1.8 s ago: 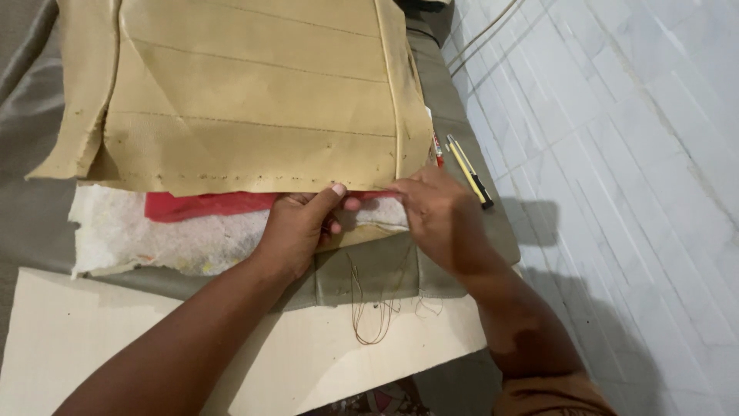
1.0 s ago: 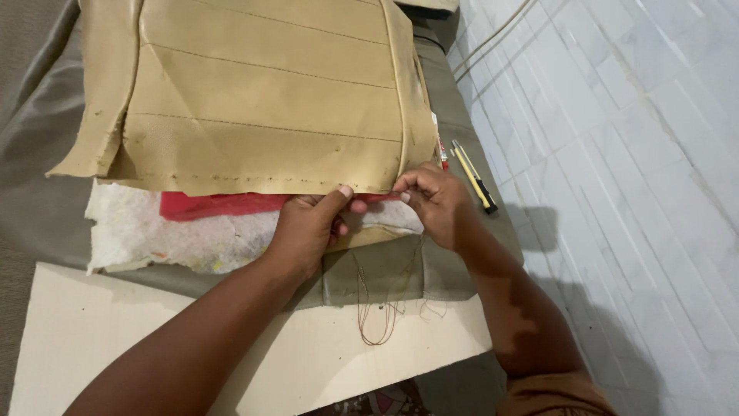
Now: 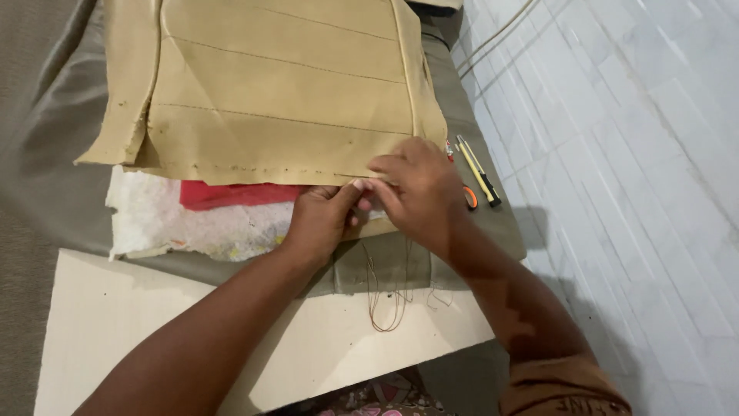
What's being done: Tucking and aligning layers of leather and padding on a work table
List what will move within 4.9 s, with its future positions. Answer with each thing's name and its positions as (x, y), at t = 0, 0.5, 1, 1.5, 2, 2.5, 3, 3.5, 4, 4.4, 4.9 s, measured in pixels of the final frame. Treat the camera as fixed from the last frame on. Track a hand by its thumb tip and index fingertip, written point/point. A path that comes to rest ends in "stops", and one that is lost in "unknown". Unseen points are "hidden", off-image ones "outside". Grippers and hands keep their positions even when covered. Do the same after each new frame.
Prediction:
sewing needle with brown thread: (356, 177) (334, 342) (371, 190) (354, 322) (397, 177) (390, 180) (379, 181) (371, 180) (349, 178) (321, 357) (356, 192)
left hand: (363, 187)/(367, 196) (360, 181)/(368, 206) (357, 181)/(364, 198) (356, 184)/(365, 193) (358, 183)/(364, 195) (358, 183)/(363, 193) (357, 186)/(361, 195) (353, 188)/(358, 196) (354, 195)/(361, 203) (353, 182)/(369, 203) (346, 187)/(360, 197)
right hand: (369, 179)/(373, 172) (340, 342)/(341, 349) (363, 195)/(381, 191) (346, 326)/(349, 335) (428, 187)/(404, 180) (425, 185)/(406, 187) (403, 184)/(391, 185) (386, 174)/(374, 179) (350, 176)/(355, 175) (330, 358)/(332, 371) (359, 191)/(367, 189)

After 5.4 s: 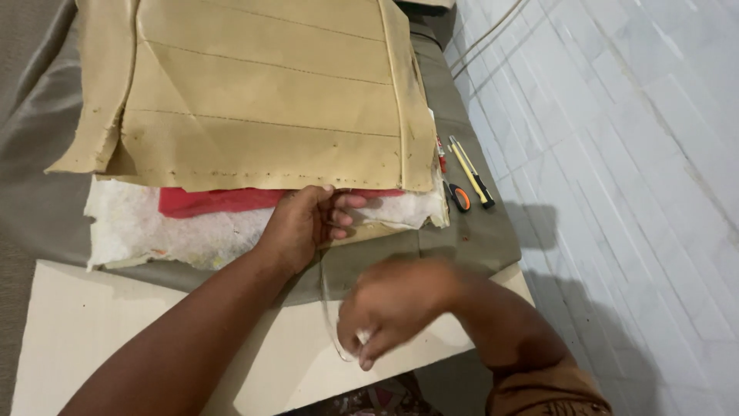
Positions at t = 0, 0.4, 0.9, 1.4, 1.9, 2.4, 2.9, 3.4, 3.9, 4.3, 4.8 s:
sewing needle with brown thread: (353, 344) (361, 182) (346, 181) (344, 179) (317, 175) (327, 204) (345, 224) (331, 250) (332, 300) (363, 177) (349, 184)
left hand: (333, 190)/(354, 199) (349, 191)/(350, 198) (352, 188)/(353, 201) (322, 183)/(333, 200) (326, 189)/(331, 198) (337, 207)/(347, 216) (325, 190)/(338, 198) (330, 186)/(345, 192) (325, 187)/(340, 203) (336, 194)/(338, 207) (338, 196)/(340, 206)
right hand: (355, 367)/(357, 357) (380, 189)/(367, 192) (360, 178)/(352, 185) (366, 176)/(360, 177) (337, 177)/(336, 167) (322, 218)/(319, 212) (345, 230)/(341, 232) (320, 248)/(336, 255) (355, 335)/(333, 314) (367, 188)/(357, 163) (360, 187)/(353, 182)

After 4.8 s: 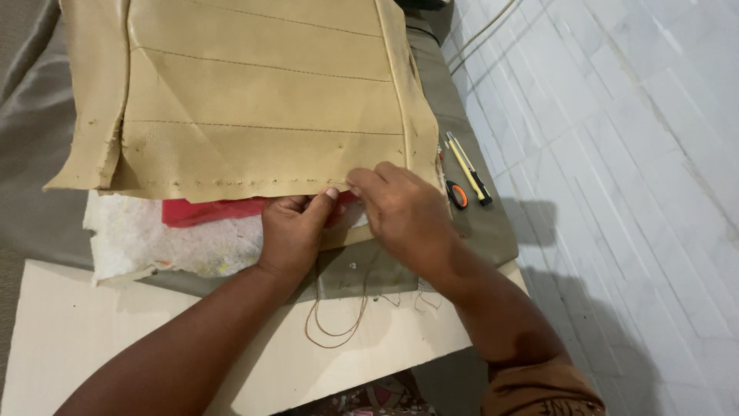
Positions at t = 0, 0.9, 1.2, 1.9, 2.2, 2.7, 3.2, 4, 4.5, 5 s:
sewing needle with brown thread: (345, 183) (311, 176) (289, 176) (313, 267) (311, 183) (350, 313) (329, 181) (304, 179) (279, 176) (260, 337)
left hand: (334, 195)/(336, 204) (298, 182)/(312, 198) (286, 192)/(307, 210) (291, 176)/(316, 193) (295, 177)/(313, 189) (298, 182)/(314, 195) (309, 193)/(312, 204) (291, 181)/(304, 201) (294, 187)/(301, 203) (289, 185)/(304, 195)
right hand: (357, 186)/(349, 181) (326, 180)/(328, 165) (303, 177)/(308, 168) (314, 287)/(320, 281) (306, 184)/(322, 185) (356, 330)/(348, 318) (358, 179)/(346, 185) (313, 168)/(307, 170) (297, 178)/(295, 167) (290, 273)/(285, 270)

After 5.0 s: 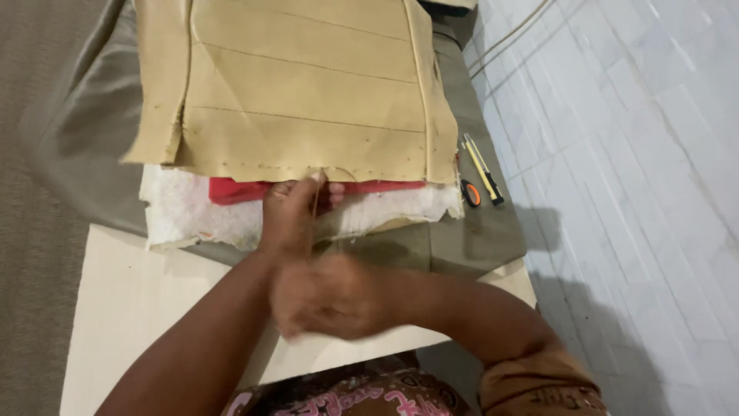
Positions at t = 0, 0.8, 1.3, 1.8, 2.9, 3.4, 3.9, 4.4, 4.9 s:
sewing needle with brown thread: (286, 312) (322, 201) (362, 191) (337, 174) (321, 168) (287, 166) (277, 347) (306, 192) (340, 242)
left hand: (317, 178)/(330, 188) (303, 171)/(319, 181) (325, 179)/(321, 191) (326, 179)/(321, 199) (297, 171)/(320, 192) (305, 178)/(308, 175) (306, 182)/(315, 186) (286, 168)/(300, 182) (284, 167)/(297, 187)
right hand: (316, 257)/(311, 254) (322, 202)/(331, 203) (380, 201)/(363, 194) (363, 172)/(349, 176) (337, 164)/(327, 168) (298, 163)/(304, 159) (289, 349)/(281, 356) (302, 193)/(315, 179) (336, 242)/(345, 245)

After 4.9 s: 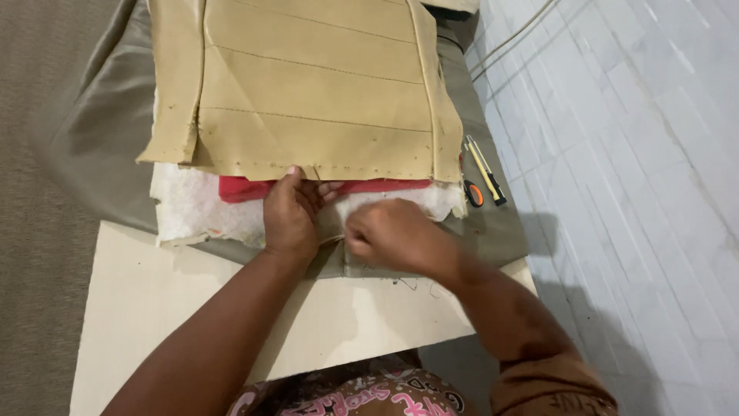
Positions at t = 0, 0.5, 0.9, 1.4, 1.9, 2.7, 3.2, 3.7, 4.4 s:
sewing needle with brown thread: (350, 238) (342, 168) (331, 169) (326, 169) (323, 168) (313, 160) (283, 154) (275, 262) (343, 292)
left hand: (295, 164)/(308, 183) (322, 174)/(326, 184) (322, 173)/(326, 187) (321, 174)/(327, 185) (319, 171)/(322, 184) (286, 163)/(311, 180) (300, 167)/(305, 173) (289, 178)/(298, 191) (293, 169)/(306, 193)
right hand: (347, 238)/(355, 241) (367, 174)/(352, 168) (356, 169)/(347, 173) (358, 170)/(346, 174) (351, 165)/(338, 170) (334, 158)/(329, 158) (295, 153)/(296, 144) (285, 261)/(280, 269) (342, 294)/(339, 295)

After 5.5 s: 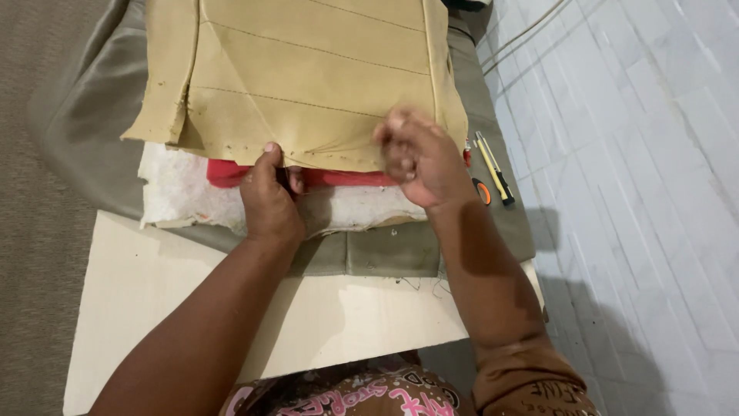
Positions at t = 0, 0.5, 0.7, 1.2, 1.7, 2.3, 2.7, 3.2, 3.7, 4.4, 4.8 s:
sewing needle with brown thread: (383, 132) (316, 179) (319, 176) (324, 185) (328, 350) (360, 155) (307, 173) (289, 153) (282, 148) (276, 142) (248, 139)
left hand: (273, 145)/(292, 166) (273, 146)/(292, 170) (274, 146)/(292, 170) (275, 143)/(290, 167) (273, 142)/(287, 159) (254, 142)/(277, 155) (266, 156)/(260, 168) (267, 157)/(261, 170) (250, 148)/(257, 159) (251, 147)/(261, 150) (257, 148)/(254, 143)
right hand: (394, 121)/(396, 126) (315, 188)/(324, 169) (324, 185)/(333, 165) (328, 210)/(331, 185) (356, 376)/(354, 377) (364, 153)/(345, 131) (332, 164)/(322, 159) (323, 153)/(312, 158) (316, 154)/(300, 146) (306, 138)/(290, 140) (288, 142)/(284, 133)

